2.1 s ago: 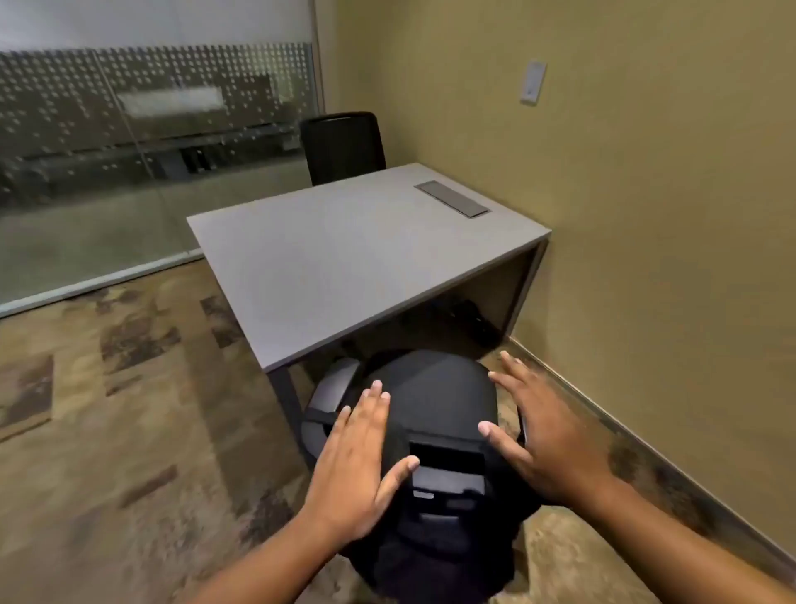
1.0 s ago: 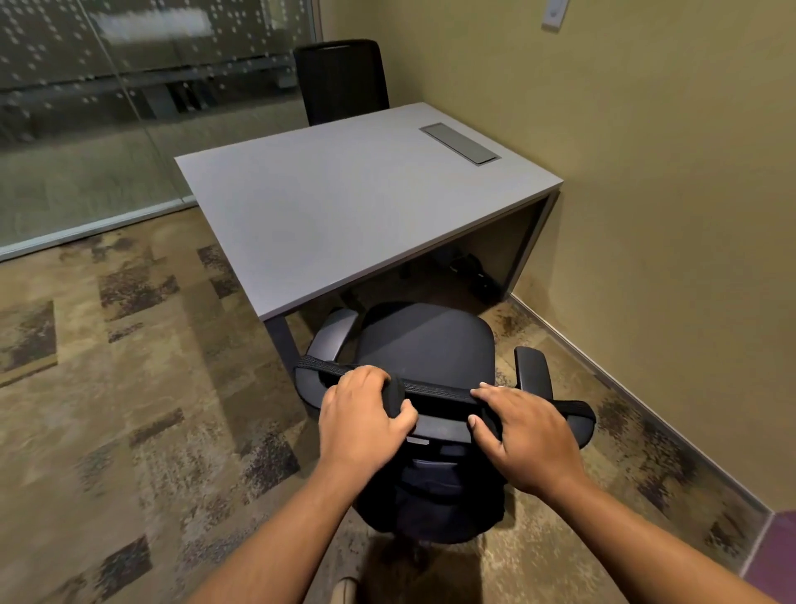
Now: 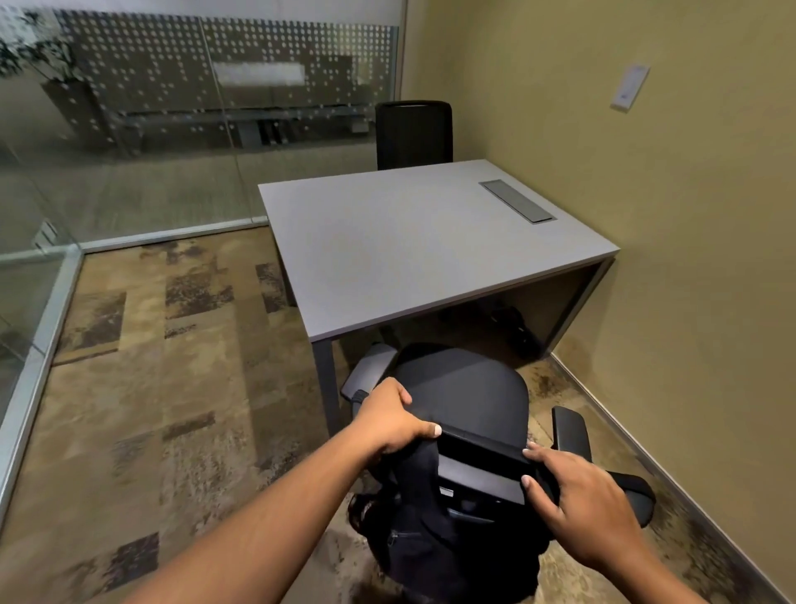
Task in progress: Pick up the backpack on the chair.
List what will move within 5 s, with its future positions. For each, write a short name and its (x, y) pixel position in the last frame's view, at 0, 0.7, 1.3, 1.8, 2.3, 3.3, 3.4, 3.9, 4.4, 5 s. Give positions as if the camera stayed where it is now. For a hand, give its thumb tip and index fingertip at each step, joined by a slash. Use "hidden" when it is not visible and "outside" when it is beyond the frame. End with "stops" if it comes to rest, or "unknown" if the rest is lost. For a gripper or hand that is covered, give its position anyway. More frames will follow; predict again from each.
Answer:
black backpack: (448, 545) (436, 543) (451, 546) (450, 541) (421, 545) (406, 498) (411, 496) (462, 534) (530, 549) (537, 555)
left hand: (441, 429)/(408, 403) (396, 437)/(358, 450) (411, 523)/(404, 524) (414, 503)/(391, 518) (367, 474)/(376, 496) (351, 387)/(363, 407) (363, 386)/(376, 407) (421, 393)/(412, 429) (501, 422)/(472, 464) (521, 425)/(491, 466)
right hand: (526, 477)/(521, 453) (532, 480)/(527, 458) (538, 477)/(532, 452) (537, 470)/(532, 448) (537, 455)/(540, 442) (528, 436)/(529, 455) (504, 428)/(517, 460) (587, 440)/(620, 450) (688, 494)/(709, 501) outside/(609, 531)

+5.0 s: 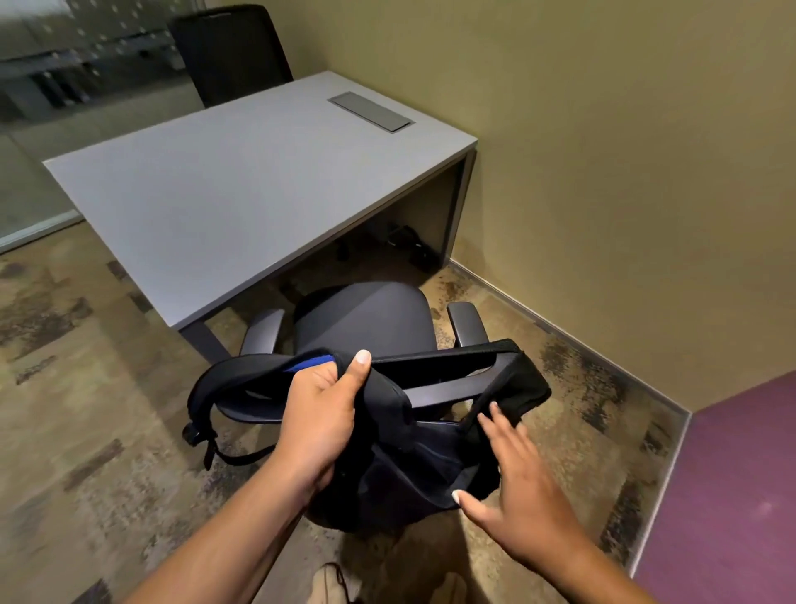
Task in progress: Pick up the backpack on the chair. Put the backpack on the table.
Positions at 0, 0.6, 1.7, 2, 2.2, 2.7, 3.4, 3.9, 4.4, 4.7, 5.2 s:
black backpack: (398, 463) (364, 515) (466, 540) (595, 531) (705, 515) (775, 396) (660, 218) (629, 168) (629, 118) (595, 98) (549, 54)
left hand: (364, 346)/(352, 396) (299, 347)/(301, 398) (430, 424)/(469, 381) (531, 394)/(575, 361) (637, 365)/(684, 329) (699, 270)/(725, 234) (605, 168)/(634, 140) (570, 145)/(581, 125) (573, 81)/(574, 68) (542, 66)/(546, 50) (504, 29)/(513, 16)
right hand: (450, 487)/(478, 407) (465, 496)/(451, 476) (581, 492)/(592, 487) (745, 475)/(735, 427) outside outside (743, 151)/(715, 145) (680, 97)/(649, 98) (646, 57)/(634, 47) (611, 34)/(596, 27) (569, 5)/(561, 2)

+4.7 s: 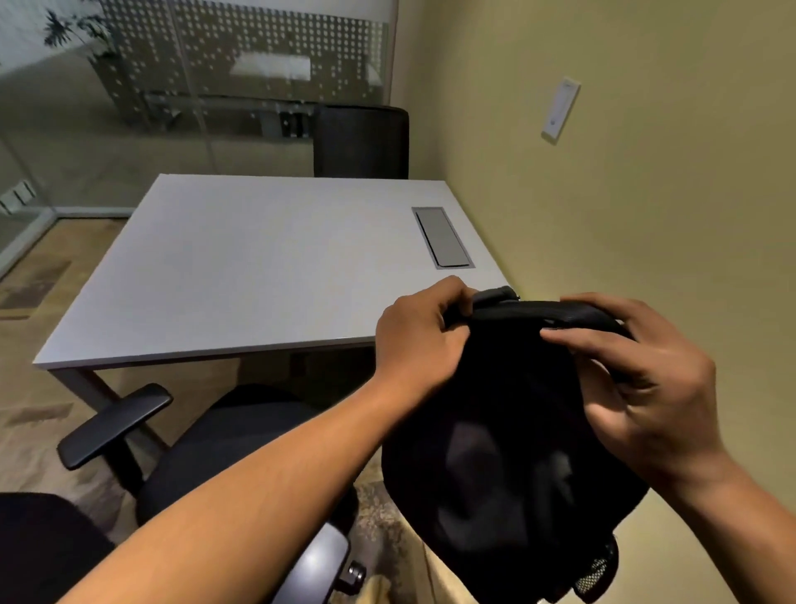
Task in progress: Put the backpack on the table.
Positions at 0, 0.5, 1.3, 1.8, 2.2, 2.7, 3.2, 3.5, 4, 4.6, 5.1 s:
black backpack: (504, 448) (511, 292) (528, 188) (506, 174) (512, 186) (508, 186) (506, 209) (512, 219) stops
left hand: (457, 329)/(468, 309) (479, 237)/(484, 229) (490, 142)/(493, 140) (487, 135)/(493, 125) (500, 154)/(503, 143) (514, 192)/(494, 179) (506, 293)/(491, 244) (498, 293)/(496, 250) (484, 272)/(481, 239) (479, 281)/(463, 255) (480, 275)/(462, 260)
right hand: (590, 348)/(548, 325) (586, 247)/(563, 241) (563, 128)/(551, 121) (545, 126)/(536, 115) (550, 148)/(543, 137) (547, 179)/(541, 151) (527, 200)/(517, 180) (526, 272)/(508, 247) (514, 244)/(501, 238) (520, 247)/(504, 242) (492, 257)/(498, 247)

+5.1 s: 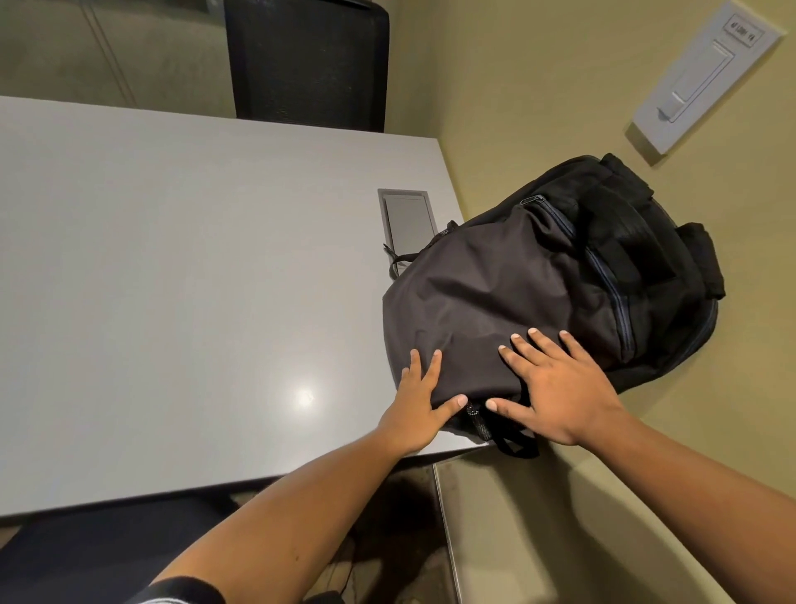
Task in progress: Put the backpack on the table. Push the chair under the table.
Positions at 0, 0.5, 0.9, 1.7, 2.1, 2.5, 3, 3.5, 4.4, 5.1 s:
black backpack: (541, 301) (542, 304) (516, 325) stops
black office chair with armrests: (99, 554) (99, 554) (99, 554) (99, 554) (99, 554) (99, 554) (99, 554) outside outside outside
left hand: (463, 395)/(435, 347) (453, 397)/(435, 351) (414, 409)/(401, 363) outside/(226, 545) outside unknown
right hand: (489, 395)/(501, 344) (490, 396)/(498, 348) (477, 433)/(485, 381) outside/(400, 591) outside outside unknown

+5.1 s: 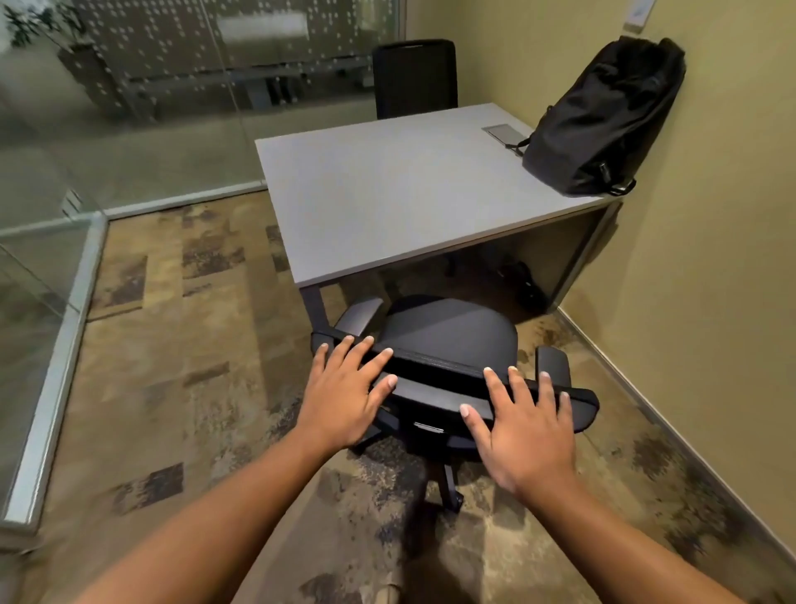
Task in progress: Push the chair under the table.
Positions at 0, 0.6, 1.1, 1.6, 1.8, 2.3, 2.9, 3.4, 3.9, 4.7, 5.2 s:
black office chair with armrests: (442, 374) (445, 371) (443, 368) (446, 365) (449, 357) (462, 346) (487, 322) (497, 296) (489, 273) (494, 244) (498, 226)
left hand: (391, 374)/(388, 347) (401, 382)/(395, 345) (403, 382)/(396, 345) (411, 375)/(406, 338) (418, 367)/(414, 331) (447, 357)/(438, 325) (492, 324)/(476, 297) (504, 285)/(474, 263) (497, 253)/(463, 237) (502, 220)/(465, 213) (497, 205)/(461, 201)
right hand: (468, 403)/(489, 367) (473, 402)/(496, 360) (473, 400)/(496, 357) (481, 388)/(501, 349) (487, 375)/(505, 340) (519, 351)/(524, 319) (570, 316)/(557, 288) (566, 278)/(552, 256) (548, 250)/(536, 237) (542, 216)/(528, 208) (536, 197)/(518, 191)

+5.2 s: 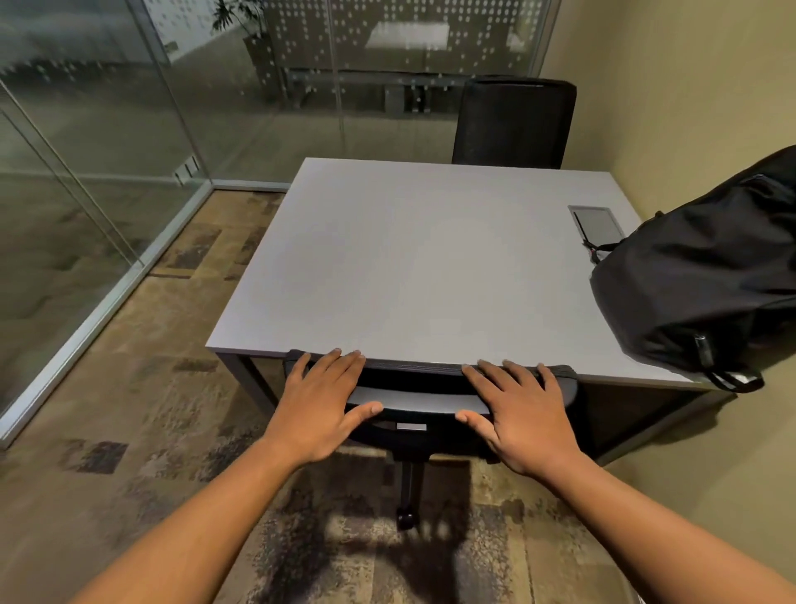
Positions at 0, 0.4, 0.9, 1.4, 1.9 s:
black office chair with armrests: (425, 401) (409, 383) stops
left hand: (378, 399)/(362, 352) (362, 374)/(352, 332) (367, 371)/(356, 333) (363, 362)/(357, 330) (369, 339)/(357, 303)
right hand: (460, 407)/(466, 368) (442, 383)/(450, 351) (444, 380)/(456, 348) (444, 377)/(455, 341) (458, 339)/(458, 310)

